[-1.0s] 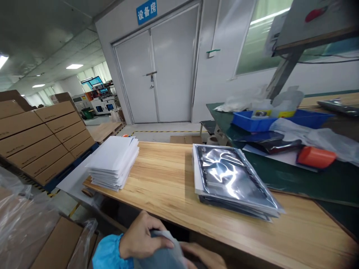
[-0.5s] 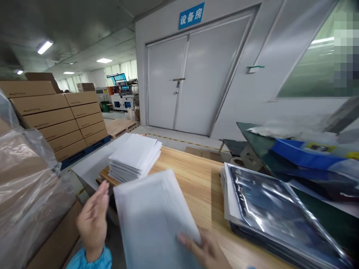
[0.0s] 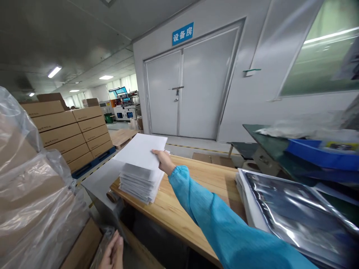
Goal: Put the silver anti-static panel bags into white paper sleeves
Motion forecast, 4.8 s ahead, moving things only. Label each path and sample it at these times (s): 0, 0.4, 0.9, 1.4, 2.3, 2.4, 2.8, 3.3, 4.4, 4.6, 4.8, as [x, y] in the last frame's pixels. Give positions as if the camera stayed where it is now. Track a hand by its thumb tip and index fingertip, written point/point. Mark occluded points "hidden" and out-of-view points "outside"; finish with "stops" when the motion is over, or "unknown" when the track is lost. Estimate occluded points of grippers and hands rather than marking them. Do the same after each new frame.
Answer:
filled white paper sleeve: [141, 151] [153, 136] [168, 137] [172, 153] hidden hidden hidden hidden hidden hidden hidden
silver anti-static panel bag: [297, 209] [297, 209] [297, 209] [297, 209] [304, 202] [308, 201] [319, 207] [312, 238] outside outside hidden
white paper sleeve: hidden hidden hidden hidden hidden hidden hidden outside [342, 215] [345, 215] [343, 221]
left hand: [124, 232]/[122, 227] [153, 175]/[150, 170] [155, 177]/[154, 173] [135, 186]/[133, 179] [297, 194]/[277, 197] [306, 186]/[289, 188] [336, 205]/[294, 189] [310, 205]/[282, 201] [336, 226]/[332, 226] outside/[351, 235] outside
right hand: [152, 152]/[153, 149] [161, 140]/[161, 137] [167, 143]/[168, 141] [163, 163]/[168, 160] outside outside outside outside unknown

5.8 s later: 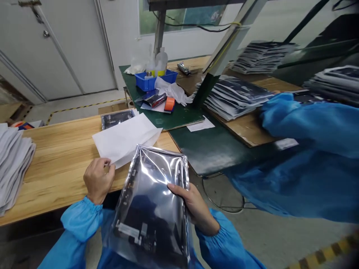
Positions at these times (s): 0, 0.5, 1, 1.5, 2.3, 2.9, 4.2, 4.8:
silver anti-static panel bag: [151, 205] [151, 205] [157, 181] [156, 172] [152, 176] [154, 175] [156, 180] [155, 182]
white paper sleeve: [127, 139] [133, 140] [134, 145] [133, 143] [135, 146] [134, 146] [137, 149] [137, 151]
left hand: [109, 164]/[110, 164] [113, 167]/[113, 168] [111, 180]/[113, 182] [107, 179]/[99, 174] [102, 171]/[104, 173] [101, 173]/[99, 178] [108, 177]/[113, 176] [121, 183]/[121, 178]
right hand: [166, 183]/[167, 186] [168, 184]/[168, 185] [168, 166]/[172, 166] [164, 164]/[165, 162] [161, 169]/[163, 168] [161, 171]/[163, 172] [160, 174]/[162, 173] [157, 174]/[159, 174]

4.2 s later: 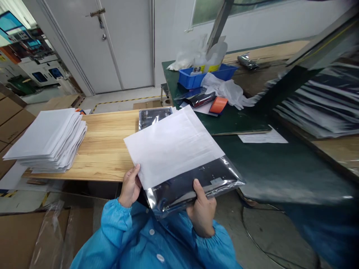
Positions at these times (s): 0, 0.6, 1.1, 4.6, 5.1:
silver anti-static panel bag: [188, 183] [187, 185] [173, 171] hidden hidden
white paper sleeve: [173, 146] [172, 147] [140, 145] [68, 164] [3, 127]
left hand: [141, 165]/[144, 166] [152, 174]/[152, 169] [145, 177]/[138, 161] [91, 168]/[92, 165] [12, 140]/[7, 140]
right hand: [195, 178]/[196, 177] [191, 177]/[192, 178] [158, 176]/[156, 174] [118, 154]/[119, 154] [140, 160]/[140, 157]

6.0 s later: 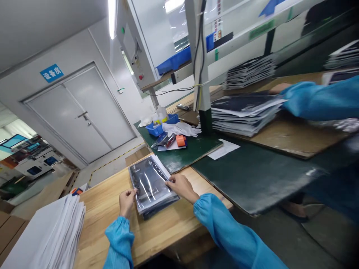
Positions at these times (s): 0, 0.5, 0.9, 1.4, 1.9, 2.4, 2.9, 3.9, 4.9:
silver anti-static panel bag: [150, 184] [149, 178] [150, 170] [150, 157] [154, 161] [126, 248] outside [160, 254] outside
white paper sleeve: [162, 166] [162, 166] [153, 190] [147, 166] [159, 172] [153, 218] [136, 217] hidden [133, 216]
left hand: [138, 187]/[136, 194] [138, 180]/[135, 178] [140, 170]/[139, 169] [158, 182]/[157, 178] [137, 180]/[146, 180] unknown
right hand: [167, 182]/[169, 183] [168, 174]/[168, 175] [159, 182]/[160, 170] [163, 180]/[155, 170] [175, 180]/[163, 171] outside/[130, 263] [121, 241]/[127, 239] [165, 225]/[165, 222] [189, 263]/[201, 262]

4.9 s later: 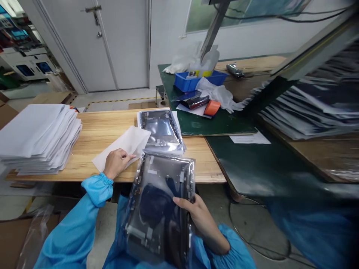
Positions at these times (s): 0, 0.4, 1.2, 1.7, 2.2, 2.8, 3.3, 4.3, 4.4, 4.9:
silver anti-static panel bag: [161, 208] [157, 207] [157, 186] [162, 180] [162, 173] [163, 164] [136, 148] [129, 155] [131, 156] [146, 156]
white paper sleeve: [125, 149] [127, 147] [139, 143] [150, 135] [150, 133] [144, 137] [109, 125] [105, 126] [111, 123] [123, 126]
left hand: [135, 156]/[129, 160] [123, 151]/[124, 150] [130, 137]/[130, 130] [138, 143]/[137, 140] [125, 156]/[125, 151] [123, 167]/[124, 173] [112, 173]/[111, 169] [91, 150]/[82, 141] [84, 150]/[72, 141] [95, 160]/[96, 162]
right hand: [173, 197]/[180, 198] [169, 193]/[175, 195] [165, 182]/[170, 186] [171, 176]/[174, 177] unknown

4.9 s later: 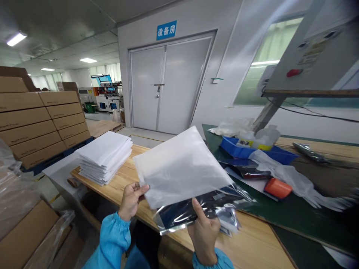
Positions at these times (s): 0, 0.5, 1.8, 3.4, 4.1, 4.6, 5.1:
silver anti-static panel bag: [196, 208] [205, 201] hidden [208, 213] hidden hidden hidden
white paper sleeve: [181, 169] [182, 172] hidden [179, 184] [173, 179] [159, 176] [170, 180]
left hand: [150, 187]/[146, 189] [163, 203]/[164, 205] [140, 180]/[141, 179] [141, 187]/[141, 189] [165, 210]/[151, 188] [175, 195]/[185, 189] [140, 190]/[141, 186]
right hand: [193, 196]/[197, 195] [185, 195]/[188, 199] unknown

